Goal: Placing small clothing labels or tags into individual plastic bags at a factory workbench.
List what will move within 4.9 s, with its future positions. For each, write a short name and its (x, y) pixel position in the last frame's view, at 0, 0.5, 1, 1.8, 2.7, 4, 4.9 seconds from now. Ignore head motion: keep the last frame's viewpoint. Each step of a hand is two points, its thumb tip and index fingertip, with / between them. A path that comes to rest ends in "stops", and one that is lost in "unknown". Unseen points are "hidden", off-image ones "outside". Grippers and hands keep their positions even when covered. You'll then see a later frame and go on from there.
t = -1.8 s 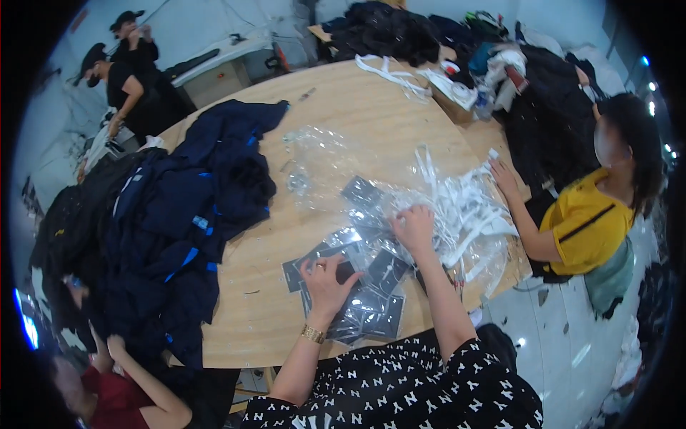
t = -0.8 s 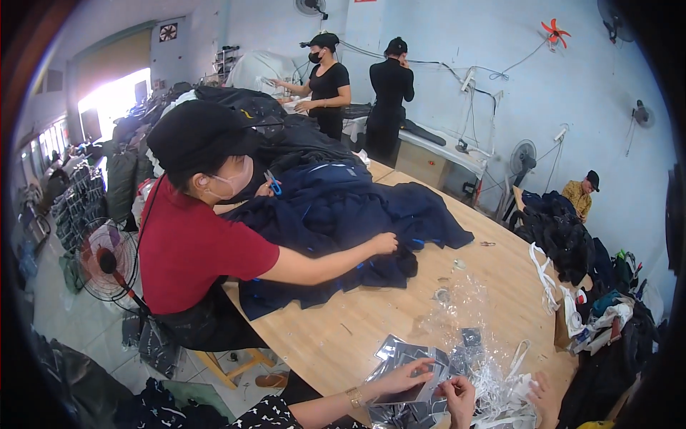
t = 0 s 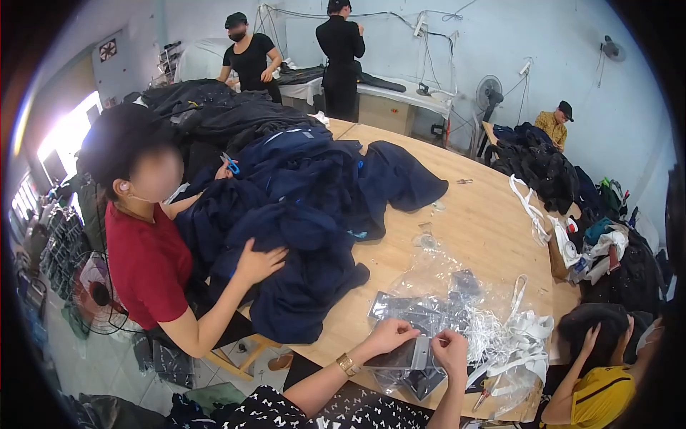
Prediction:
thin white tag string: (431, 338) (427, 332) (428, 340) (426, 334) (420, 337) (409, 334) (425, 334)
left hand: (418, 332)/(411, 335) (419, 335)/(416, 338) (414, 336)/(410, 339) (412, 320)/(408, 322) (414, 324)/(402, 329) (400, 318)/(399, 319) (415, 337)/(416, 336)
right hand: (437, 339)/(438, 339) (429, 332)/(424, 329) (441, 336)/(439, 338) (429, 336)/(428, 336) (422, 339)/(419, 338) (416, 339)/(413, 336) (433, 335)/(431, 324)

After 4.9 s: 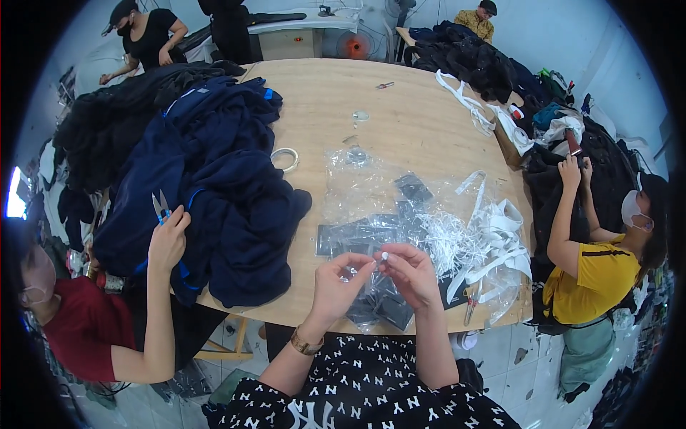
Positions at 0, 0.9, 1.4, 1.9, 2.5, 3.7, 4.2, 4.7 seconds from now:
dark tag in clear plastic sleeve: (372, 296) (370, 296) (369, 297) (349, 284) hidden (330, 180) stops
dark tag in clear plastic sleeve: hidden hidden hidden hidden hidden (329, 248) (311, 227) (349, 260)
thin white tag string: (381, 260) (378, 262) (376, 265) (337, 264) hidden hidden hidden hidden
thin white tag string: hidden hidden hidden hidden hidden hidden (458, 216) (388, 245)
left hand: (371, 266)/(372, 264) (372, 267)/(369, 265) (372, 271)/(371, 267) (331, 269)/(328, 270) (326, 182)/(324, 177) (334, 253)/(321, 237) (297, 239)/(283, 228) (335, 255)/(347, 250)
right hand: (390, 258)/(384, 247) (384, 264)/(380, 256) (382, 266)/(378, 260) (372, 270)/(366, 259) (409, 255)/(402, 245) (421, 234)/(426, 233) (462, 218)/(463, 216) (393, 244)/(393, 244)

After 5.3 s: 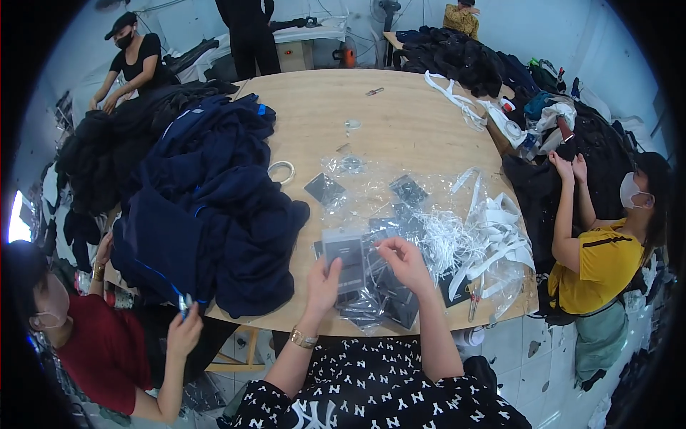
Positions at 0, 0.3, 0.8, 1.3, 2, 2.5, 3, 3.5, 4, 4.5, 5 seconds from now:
dark tag in clear plastic sleeve: (344, 258) (331, 255) (348, 261) (361, 270) (359, 280) (362, 269) (362, 275) (366, 292) (361, 294) (356, 278) (361, 284)
thin white tag string: (376, 248) (393, 252) (404, 244) (373, 250) (369, 251) (371, 252) (372, 254) (381, 259) (370, 255) (352, 257) (364, 257)
left hand: (341, 261)/(343, 258) (327, 258)/(319, 238) (341, 256)/(339, 244) (361, 267)/(361, 249) (358, 273)/(361, 257) (358, 265)/(361, 247) (361, 272)/(366, 254) (365, 268)/(376, 258) (360, 258)/(366, 258) (319, 245)/(328, 241) (345, 261)/(346, 248)
right hand: (382, 249)/(379, 250) (396, 246)/(392, 248) (405, 242)/(406, 239) (376, 252)/(380, 250) (372, 255)/(366, 245) (378, 252)/(382, 248) (378, 257)/(379, 253) (384, 257)/(386, 254) (370, 260)/(374, 254) (379, 255)/(374, 250) (381, 257)/(381, 228)

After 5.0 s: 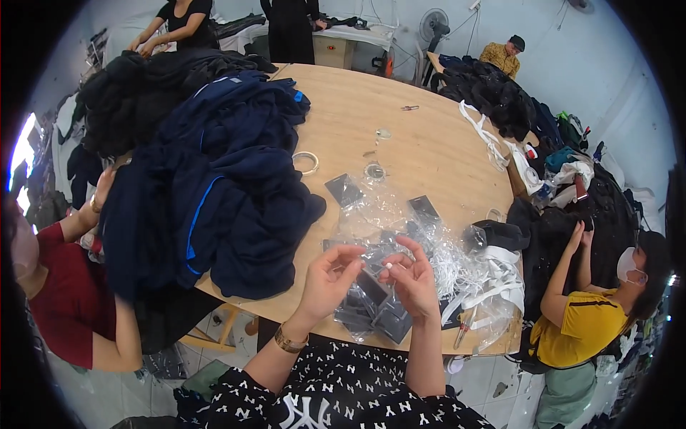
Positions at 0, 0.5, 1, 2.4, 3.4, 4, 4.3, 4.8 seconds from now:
dark tag in clear plastic sleeve: (368, 290) (373, 287) (375, 273) (366, 288) (370, 273) (328, 202) (314, 179) (321, 181)
left hand: (359, 264)/(362, 252) (363, 267)/(355, 246) (367, 269)/(356, 246) (372, 273)/(366, 259) (360, 267)/(362, 255) (313, 157)/(320, 150) (325, 203)/(330, 180) (388, 270)/(386, 267)
right hand: (393, 267)/(397, 240) (402, 261)/(400, 256) (408, 262)/(403, 255) (381, 276)/(375, 263) (392, 269)/(390, 255) (441, 268)/(440, 258) (439, 277)/(438, 272) (398, 277)/(399, 275)

